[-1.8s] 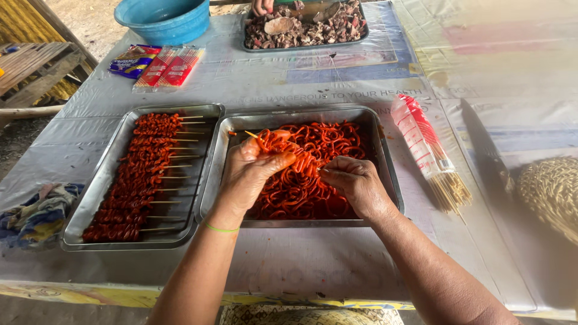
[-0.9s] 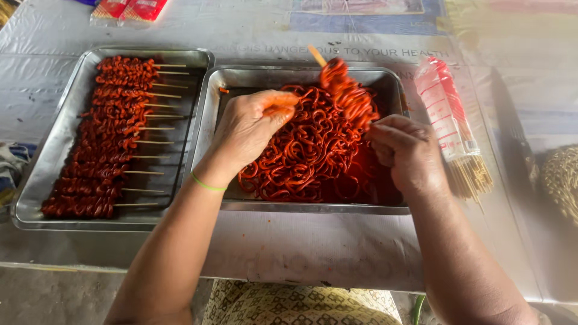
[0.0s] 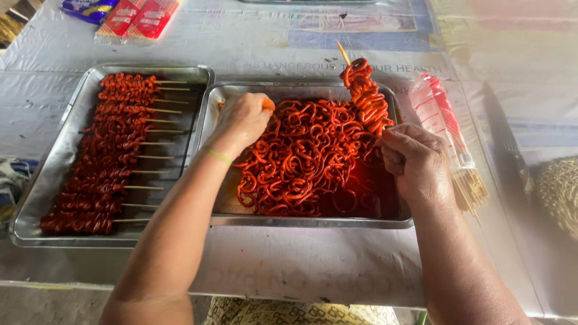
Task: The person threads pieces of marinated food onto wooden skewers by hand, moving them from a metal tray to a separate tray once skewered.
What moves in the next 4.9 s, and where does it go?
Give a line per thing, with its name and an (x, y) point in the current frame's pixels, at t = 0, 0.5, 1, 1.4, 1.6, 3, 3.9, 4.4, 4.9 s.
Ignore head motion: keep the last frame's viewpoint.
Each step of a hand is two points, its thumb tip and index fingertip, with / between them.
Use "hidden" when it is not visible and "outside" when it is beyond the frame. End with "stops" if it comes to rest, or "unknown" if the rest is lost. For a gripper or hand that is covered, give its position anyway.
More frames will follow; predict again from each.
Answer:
wooden skewer threaded with red intestine: (368, 98) (375, 91) (392, 89) (405, 79) (406, 79) (323, 149) (317, 151) (314, 144) (309, 144)
long red marinated intestine strand: hidden hidden (268, 72) (278, 58) (283, 74) (260, 147) (270, 149) (276, 148) (278, 151)
left hand: (270, 109)/(271, 109) (284, 112)/(283, 112) (249, 2)/outside outside outside (255, 115)/(262, 104) (265, 121)/(274, 113) (268, 122)/(270, 112) (279, 128)/(283, 118)
right hand: (390, 135)/(385, 142) (397, 128)/(395, 138) (408, 129)/(403, 139) (418, 125)/(413, 135) (420, 125)/(413, 134) (357, 164)/(354, 169) (353, 166)/(350, 168) (347, 163)/(345, 169) (342, 165)/(341, 174)

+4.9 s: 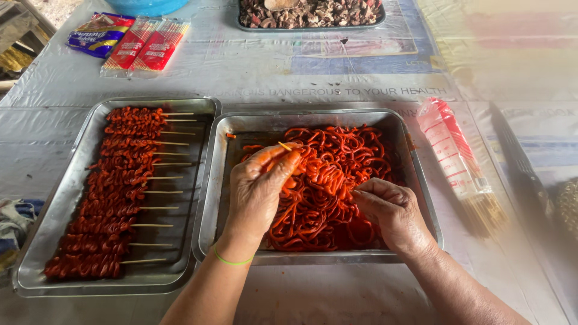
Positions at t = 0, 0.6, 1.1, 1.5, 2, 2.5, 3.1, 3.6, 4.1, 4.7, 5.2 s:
wooden skewer threaded with red intestine: (323, 173) (324, 173) (338, 161) (331, 168) (330, 171) (322, 172) (330, 171) (329, 171) (326, 171) (337, 164) (328, 172)
long red marinated intestine strand: (292, 183) (287, 188) (283, 192) (280, 184) (284, 184) (293, 186) (283, 183) (285, 183) (281, 186) (286, 190) (289, 186)
left hand: (293, 159)/(296, 148) (290, 159)/(292, 152) (279, 154)/(284, 146) (272, 150)/(276, 143) (274, 152)/(280, 147) (290, 159)/(293, 152) (270, 151)/(277, 143) (276, 156)/(278, 145) (285, 159)/(288, 150) (281, 162)/(281, 147) (270, 153)/(276, 142)
right hand: (358, 193)/(357, 202) (358, 195)/(355, 198) (372, 184)/(372, 186) (370, 189)/(372, 186) (366, 191)/(366, 189) (359, 198)/(357, 196) (371, 189)/(373, 183) (370, 191)/(371, 184) (364, 193)/(365, 187) (372, 185)/(371, 180) (370, 187)/(366, 186)

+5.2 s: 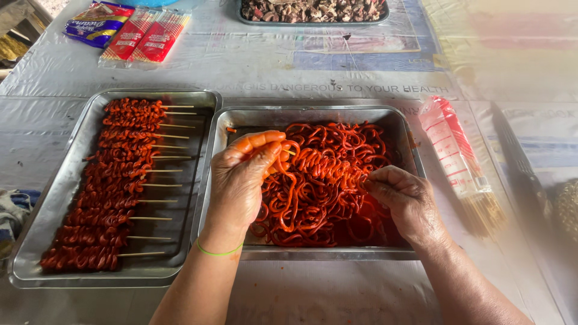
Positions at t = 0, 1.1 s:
left hand: (272, 147)/(278, 136) (292, 154)/(295, 145)
right hand: (370, 184)/(366, 182) (360, 192)/(357, 191)

